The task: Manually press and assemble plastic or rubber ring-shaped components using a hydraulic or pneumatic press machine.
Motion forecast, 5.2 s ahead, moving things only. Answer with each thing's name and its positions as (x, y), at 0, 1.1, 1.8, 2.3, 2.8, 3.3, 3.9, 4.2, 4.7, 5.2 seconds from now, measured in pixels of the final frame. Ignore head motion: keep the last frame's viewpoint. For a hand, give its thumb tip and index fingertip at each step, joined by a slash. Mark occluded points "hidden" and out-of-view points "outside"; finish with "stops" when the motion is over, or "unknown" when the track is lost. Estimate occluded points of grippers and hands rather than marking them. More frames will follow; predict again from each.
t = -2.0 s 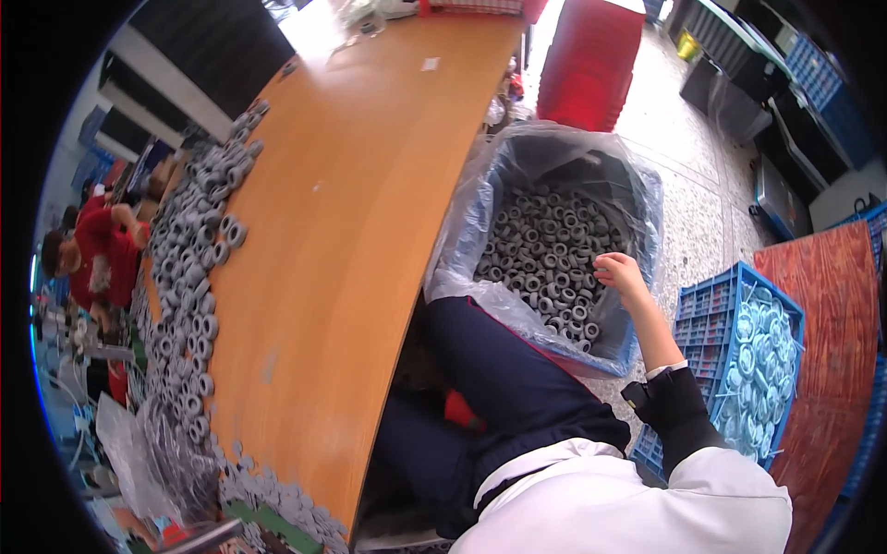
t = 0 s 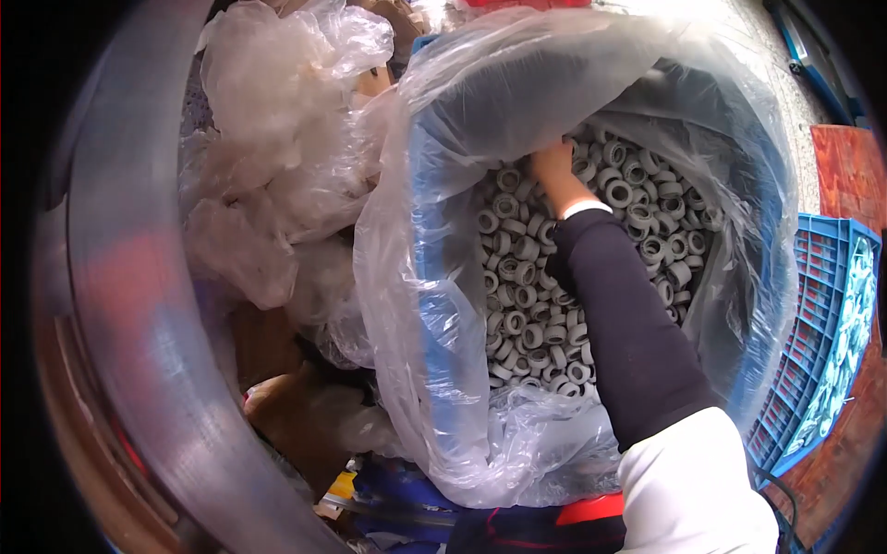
handful of grey rings: hidden hidden (627, 309) (637, 389) (632, 533) outside outside outside outside outside
right hand: (531, 160)/(527, 130) (572, 276)/(567, 251) (616, 332)/(605, 312) (668, 427)/(655, 406) (647, 513)/(626, 499) outside outside outside outside outside

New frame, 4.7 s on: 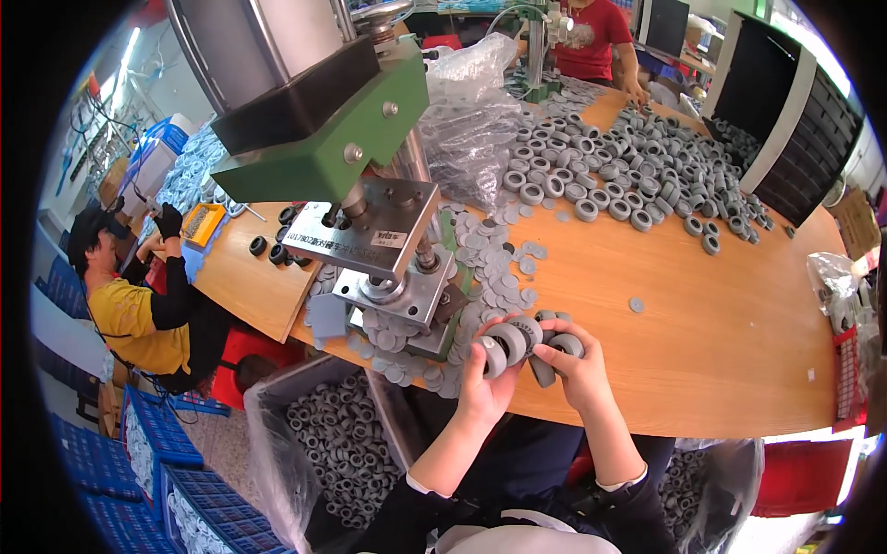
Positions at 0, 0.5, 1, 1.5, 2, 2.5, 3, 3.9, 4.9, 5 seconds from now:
handful of grey rings: (531, 346) (540, 361) (545, 366) (522, 373) (588, 372) (510, 376) (409, 428) hidden hidden hidden
grey ring: hidden hidden (342, 441) (363, 417) (429, 381) (517, 327) stops
left hand: (464, 347)/(499, 317) (398, 381)/(429, 357) (337, 433)/(335, 419) (372, 422)/(357, 407) (540, 357)/(538, 313) (513, 396)/(504, 361) (439, 448)/(406, 410) (355, 492)/(342, 488) (692, 447)/(732, 406) (690, 444)/(731, 408)
right hand: (534, 352)/(539, 327) (531, 368)/(538, 337) (540, 373)/(548, 338) (525, 376)/(528, 340) (593, 384)/(602, 346) (512, 385)/(505, 339) (403, 442)/(408, 407) (531, 447)/(520, 432) (617, 497)/(645, 486) (610, 498)/(635, 480)

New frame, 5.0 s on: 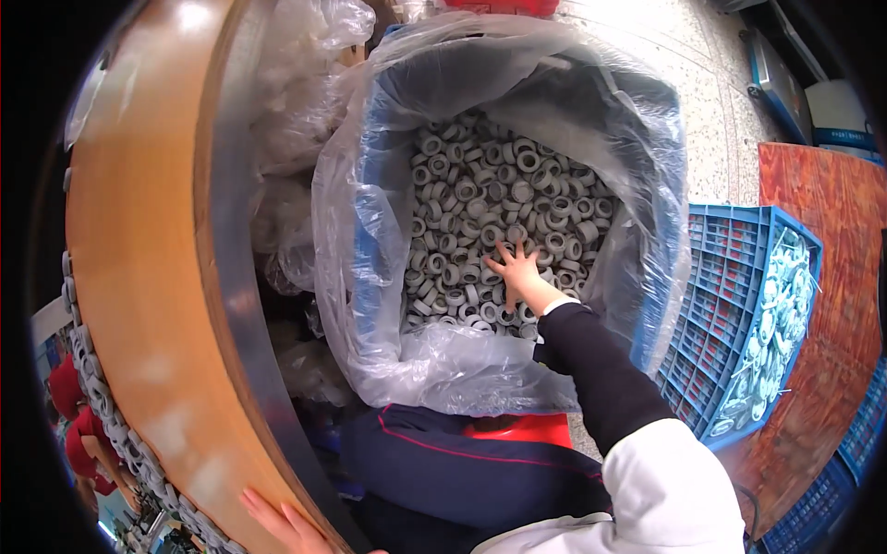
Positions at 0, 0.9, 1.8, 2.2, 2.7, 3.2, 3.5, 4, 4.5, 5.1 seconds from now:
handful of grey rings: hidden (530, 281) outside outside outside hidden hidden hidden hidden hidden
left hand: (377, 551)/(282, 497) (388, 550)/(281, 496) outside outside outside outside outside outside (374, 542)/(321, 524) outside/(309, 515)
right hand: (514, 310)/(487, 257) (532, 304)/(530, 275) outside outside outside outside outside outside (500, 350)/(503, 332) (498, 276)/(485, 254)

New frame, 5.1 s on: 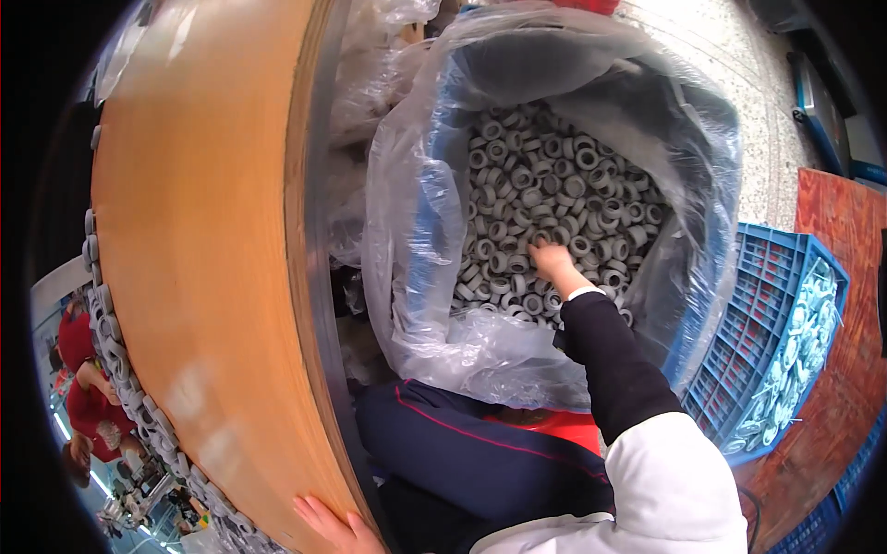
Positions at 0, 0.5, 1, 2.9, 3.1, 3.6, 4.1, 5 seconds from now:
handful of grey rings: hidden hidden hidden (565, 412) (518, 510) outside hidden hidden
right hand: (538, 271)/(527, 248) (520, 270)/(523, 241) (525, 271)/(521, 241) (574, 444)/(522, 366) (555, 533)/(469, 482) outside outside (607, 323)/(616, 306)

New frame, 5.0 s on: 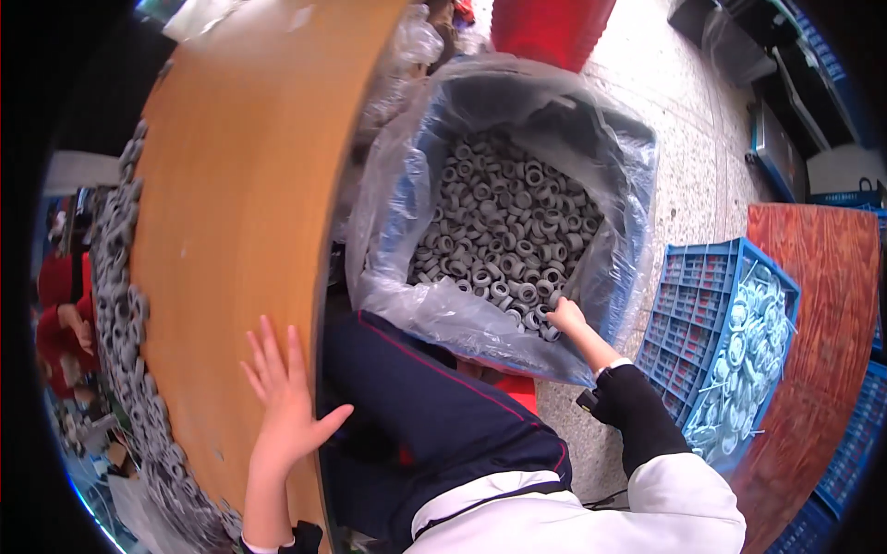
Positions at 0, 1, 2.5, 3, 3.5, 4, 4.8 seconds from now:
handful of grey rings: hidden hidden (384, 551) (501, 540) hidden hidden hidden
left hand: (344, 406)/(290, 325) (325, 446)/(266, 342) (394, 550)/(360, 549) (496, 551)/(502, 536) (389, 537)/(386, 530) (342, 419)/(311, 351) (332, 444)/(310, 366)
right hand: (548, 316)/(558, 304) (522, 299)/(510, 278) (361, 547)/(378, 549) outside/(444, 552) (350, 527)/(359, 512) (568, 283)/(577, 279) (546, 325)/(534, 317)

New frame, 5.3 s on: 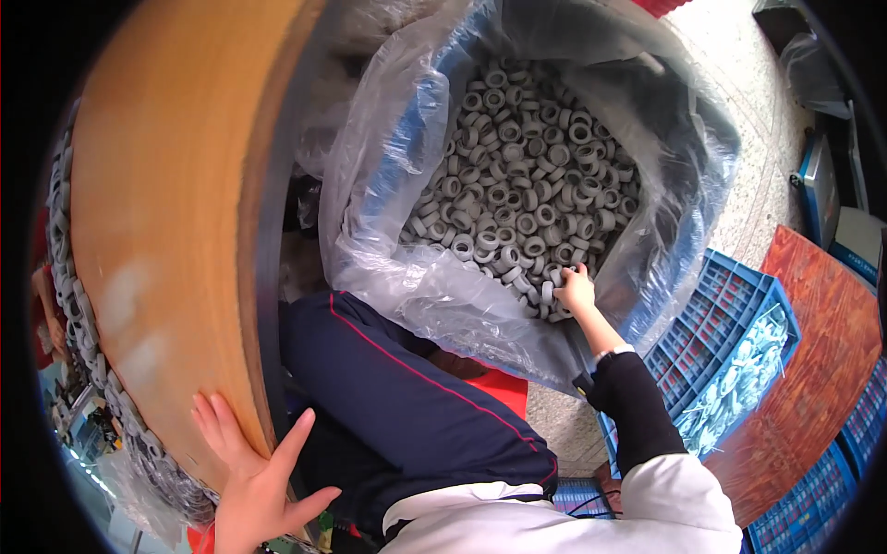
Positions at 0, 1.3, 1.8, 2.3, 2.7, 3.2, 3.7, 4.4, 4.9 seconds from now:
handful of grey rings: (565, 276) (358, 541) (338, 538) (337, 540) (343, 546) (335, 546) hidden hidden hidden
grey ring: hidden hidden hidden hidden hidden (371, 533) outside hidden hidden
left hand: (326, 491)/(292, 418) (362, 550)/(338, 527) (407, 514)/(405, 502) (429, 523)/(424, 509) (394, 528)/(392, 521) (369, 533)/(366, 529) outside (235, 497)/(227, 494) (322, 475)/(223, 410)
right hand: (556, 294)/(561, 274) (339, 548)/(351, 519) (313, 538)/(334, 534) (310, 543)/(332, 534) (321, 545)/(339, 541) (326, 552)/(336, 539) outside (474, 357)/(485, 324) (531, 315)/(540, 280)

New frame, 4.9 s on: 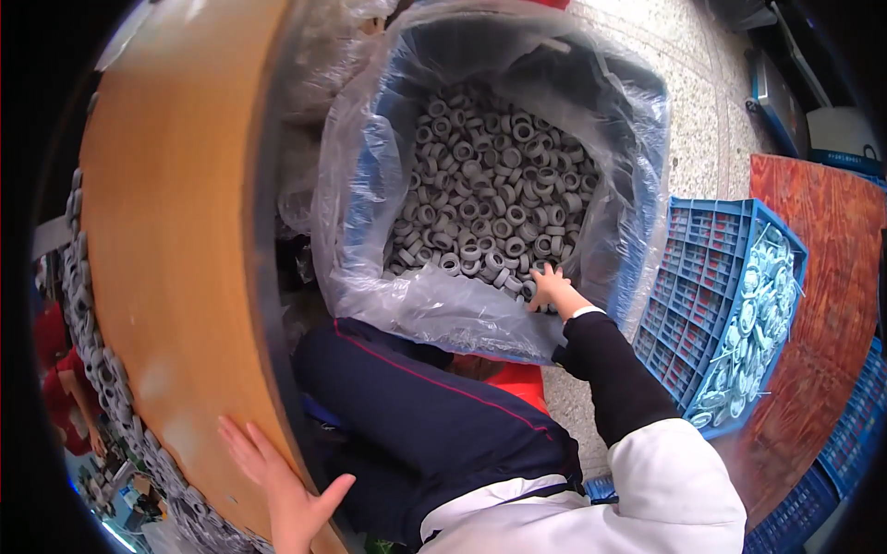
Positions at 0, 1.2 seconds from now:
left hand: (346, 477)/(247, 421) (234, 448)/(192, 427)
right hand: (534, 310)/(534, 277) (530, 225)/(524, 229)

